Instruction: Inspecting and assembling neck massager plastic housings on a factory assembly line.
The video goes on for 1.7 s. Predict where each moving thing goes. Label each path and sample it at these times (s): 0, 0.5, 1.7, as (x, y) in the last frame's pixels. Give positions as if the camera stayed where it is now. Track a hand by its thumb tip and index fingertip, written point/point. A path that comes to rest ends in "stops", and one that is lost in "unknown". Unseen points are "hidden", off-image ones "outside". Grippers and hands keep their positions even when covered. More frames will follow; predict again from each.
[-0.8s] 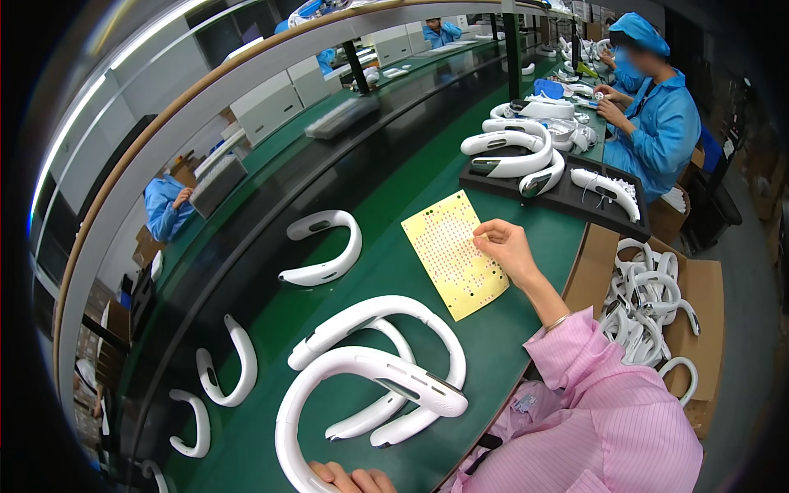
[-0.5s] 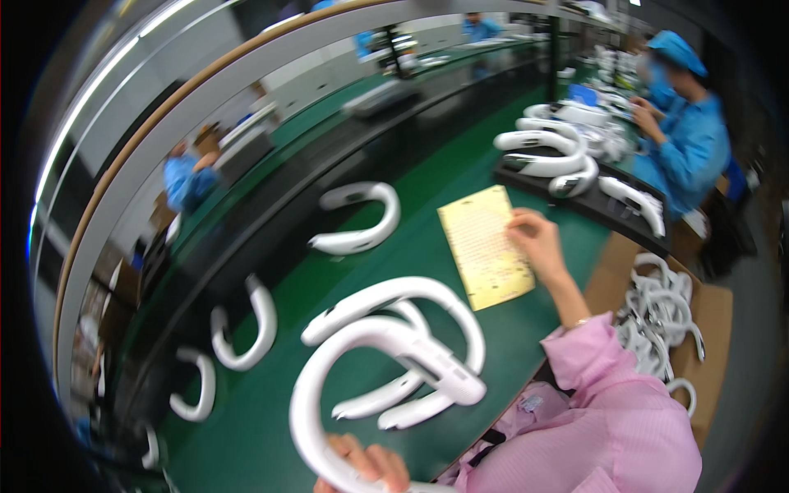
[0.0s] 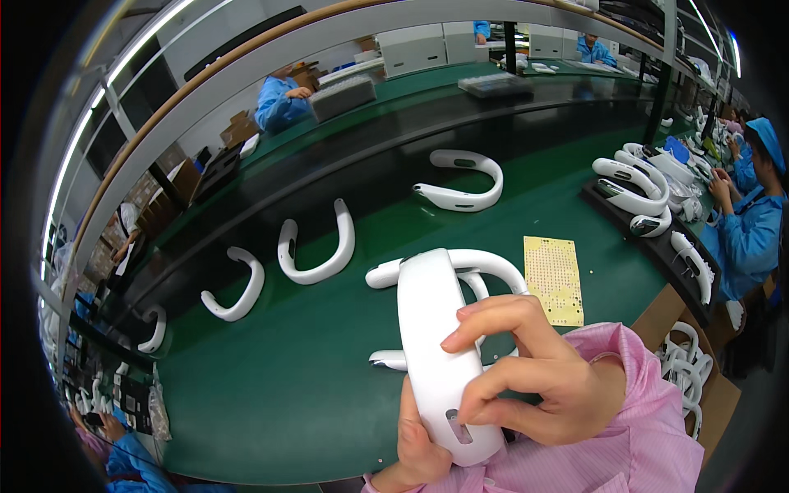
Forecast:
left hand: (395, 426)/(429, 350) (424, 437)/(461, 361) (427, 438)/(435, 428)
right hand: (474, 420)/(477, 410) (520, 380)/(536, 302) (681, 325)/(682, 318)

